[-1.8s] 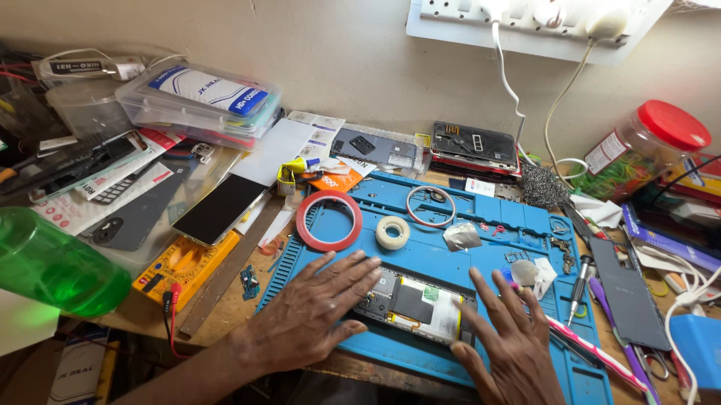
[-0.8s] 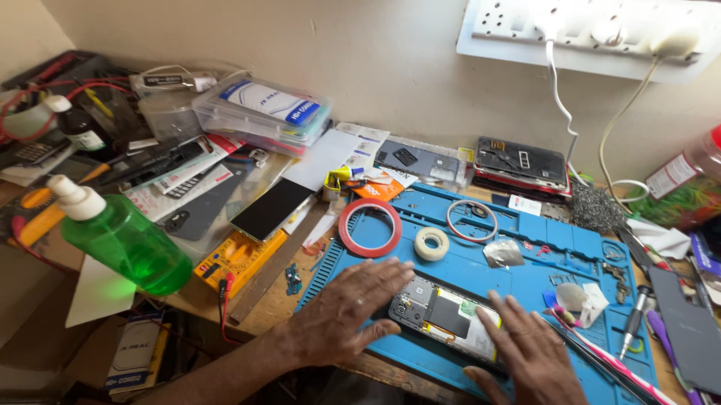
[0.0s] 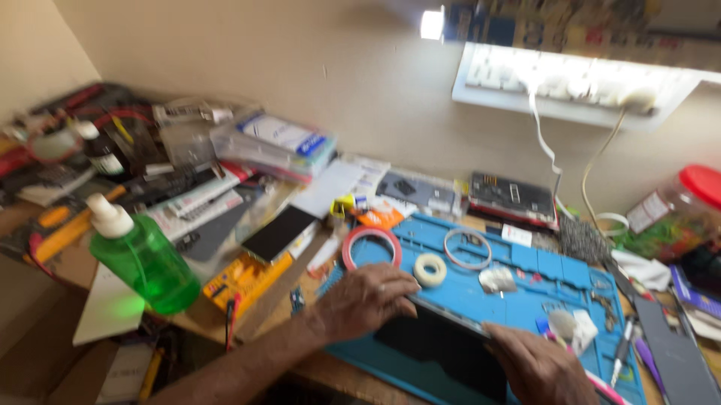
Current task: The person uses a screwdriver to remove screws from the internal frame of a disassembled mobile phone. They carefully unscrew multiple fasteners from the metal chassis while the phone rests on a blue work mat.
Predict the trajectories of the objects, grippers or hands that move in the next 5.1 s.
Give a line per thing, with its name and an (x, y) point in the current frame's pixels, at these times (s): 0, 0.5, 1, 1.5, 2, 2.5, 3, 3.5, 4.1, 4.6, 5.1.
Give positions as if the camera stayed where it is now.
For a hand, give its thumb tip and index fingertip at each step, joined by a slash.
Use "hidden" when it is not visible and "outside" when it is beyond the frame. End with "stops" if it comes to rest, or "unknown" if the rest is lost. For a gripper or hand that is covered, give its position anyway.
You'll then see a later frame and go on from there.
opened phone with exposed battery: (447, 326) (458, 313) (427, 301) (427, 301) (427, 301) (427, 301) (437, 319) (445, 333) (431, 333) (441, 342) (441, 342)
red tape roll: (372, 252) (372, 252) (341, 242) (310, 257) stops
small cream tape roll: (429, 269) (429, 269) (429, 269) (422, 263) (421, 241) (370, 274) stops
precision screwdriver: (623, 349) (623, 349) (623, 349) (623, 349) (623, 349) (623, 349) (672, 345) (533, 284) (458, 253) (551, 288) (568, 342)
black foam pad: (442, 354) (444, 318) (435, 343) stops
left hand: (412, 317)/(411, 296) (401, 316)/(403, 302) (335, 277)/(340, 261) (383, 256)/(386, 229) (417, 250)/(428, 224) (370, 263)/(370, 259) (399, 351)/(424, 288) (441, 374)/(458, 339) (453, 379)/(466, 359) (460, 388)/(473, 347) (468, 378)/(484, 339)
right hand: (496, 353)/(494, 330) (474, 337)/(470, 318) unknown

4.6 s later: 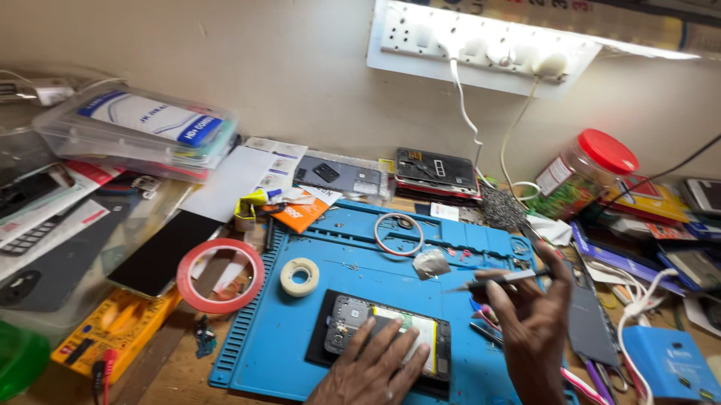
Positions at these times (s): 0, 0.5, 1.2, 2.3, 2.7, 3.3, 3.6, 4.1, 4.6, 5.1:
precision screwdriver: (501, 280) (513, 327) (510, 326) (506, 331) (506, 332) (479, 312) (476, 308) (465, 306) (473, 304) (497, 275)
left hand: (414, 391)/(423, 345) (422, 382)/(433, 335) (426, 386)/(436, 331) (433, 386)/(438, 332) (435, 392)/(438, 332) outside/(429, 331) (421, 398)/(429, 324) (420, 396)/(429, 324) (416, 390)/(431, 323) (409, 390)/(426, 321)
right hand: (492, 284)/(534, 245) (506, 334)/(548, 301) (503, 333)/(546, 299) (498, 338)/(546, 304) (498, 340)/(544, 306) (460, 317)/(471, 270) (464, 313)/(477, 268) (459, 310)/(470, 265) (458, 313)/(468, 267) (482, 277)/(517, 236)

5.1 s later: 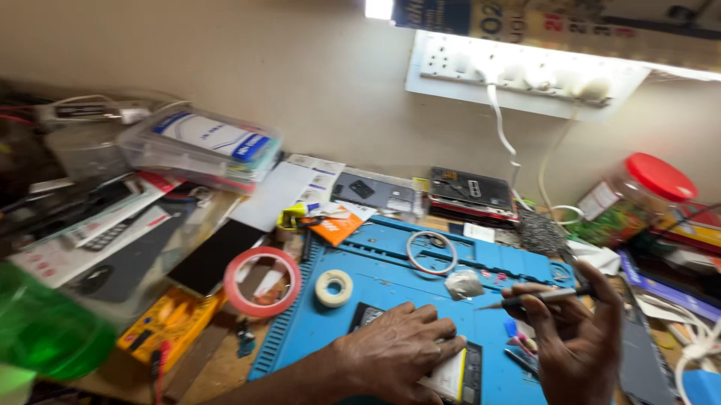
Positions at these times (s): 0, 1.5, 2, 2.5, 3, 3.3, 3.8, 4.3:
precision screwdriver: (535, 298) (509, 310) (499, 312) (459, 302) (544, 380) (541, 386) (538, 386) (512, 398)
left hand: outside/(459, 342) (417, 316)/(409, 308) (398, 299)/(404, 302) (410, 302)/(411, 289) (427, 397)/(452, 365) (428, 400)/(451, 370) stops
right hand: (519, 300)/(558, 259) (502, 314)/(545, 278) (490, 321)/(527, 281) (457, 307)/(483, 264) (539, 373)/(586, 344) (533, 380)/(579, 353) (532, 381)/(576, 354) (500, 403)/(530, 364)

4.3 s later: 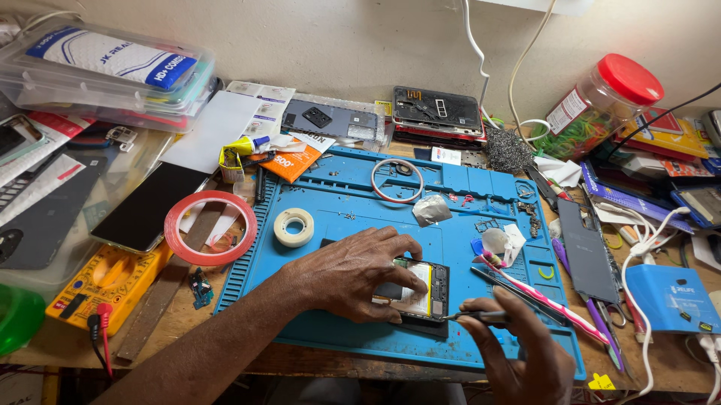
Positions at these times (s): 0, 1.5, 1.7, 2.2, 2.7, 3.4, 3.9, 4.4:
opened phone with exposed battery: (392, 285) (383, 277) (377, 275) (387, 284) (385, 287) (387, 318) (383, 328) (389, 295)
precision screwdriver: (482, 316) (457, 290) (451, 285) (475, 297) (457, 289) (447, 305) (452, 296) (458, 286)
black foam pad: (390, 296) (390, 296) (390, 296) (390, 296) (390, 296) (388, 319) hidden hidden
left hand: (397, 326)/(419, 299) (385, 317)/(420, 274) (380, 314)/(414, 264) (376, 276)/(370, 255) (306, 240)/(314, 226) (331, 350)/(326, 298) (351, 345)/(353, 310) (342, 254)/(344, 236)
right hand: (470, 321)/(501, 283) (448, 306)/(451, 252) (447, 299)/(446, 242) (475, 302)/(494, 254) (437, 312)/(432, 254) (452, 303)/(434, 272) (452, 304)/(443, 275) (442, 293)/(440, 273)

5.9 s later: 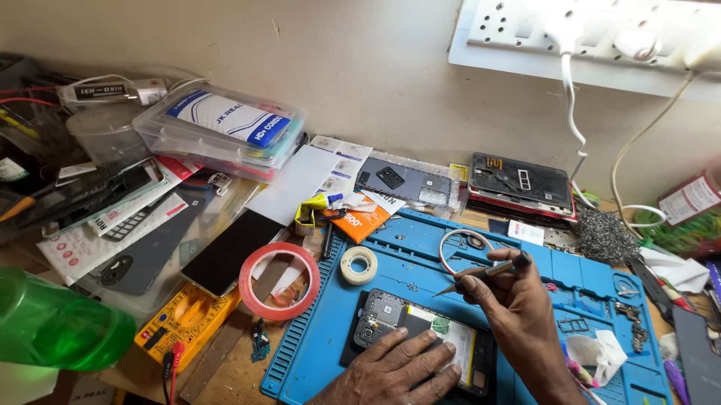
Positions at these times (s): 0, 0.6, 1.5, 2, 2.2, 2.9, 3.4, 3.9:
precision screwdriver: (484, 273) (481, 279) (574, 384) (569, 383) (570, 381) (531, 368) stops
left hand: (433, 398)/(452, 372) outside/(456, 376) outside/(459, 377) stops
right hand: (471, 282)/(486, 260) (470, 284)/(486, 261) (558, 391)/(624, 362) (554, 390)/(613, 359) (556, 389)/(615, 359) (508, 373)/(524, 319) (505, 373)/(520, 315) (502, 367)/(520, 313)

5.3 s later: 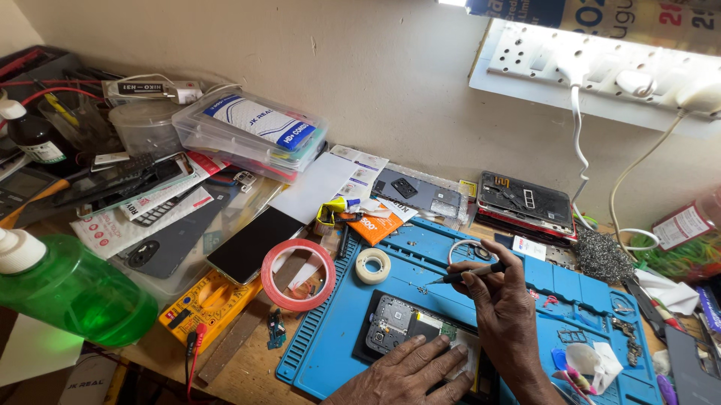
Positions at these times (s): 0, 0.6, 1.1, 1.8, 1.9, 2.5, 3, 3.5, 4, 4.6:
opened phone with exposed battery: (426, 341) (426, 341) (426, 341) (426, 341) (426, 341) (440, 354) (430, 343) (435, 344) (431, 348) (426, 345)
precision screwdriver: (467, 273) (568, 372) (569, 379) (564, 379) (545, 369) (538, 358) (533, 343) (538, 338) (480, 272) (450, 274)
left hand: (447, 402)/(465, 376) outside/(462, 367) outside/(464, 367) outside/(464, 371) outside/(465, 375) (426, 395)/(449, 331) (373, 362)/(392, 293) (381, 355)/(388, 286) (381, 366)/(390, 293) (378, 369)/(387, 297)
right hand: (469, 278)/(485, 244) (571, 375)/(610, 346) (571, 386)/(607, 358) (549, 378)/(583, 345) (534, 366)/(567, 326) (506, 357)/(520, 310) (511, 344)/(525, 295) (524, 342)/(538, 293) (479, 275)/(501, 235) (451, 276)/(467, 239)

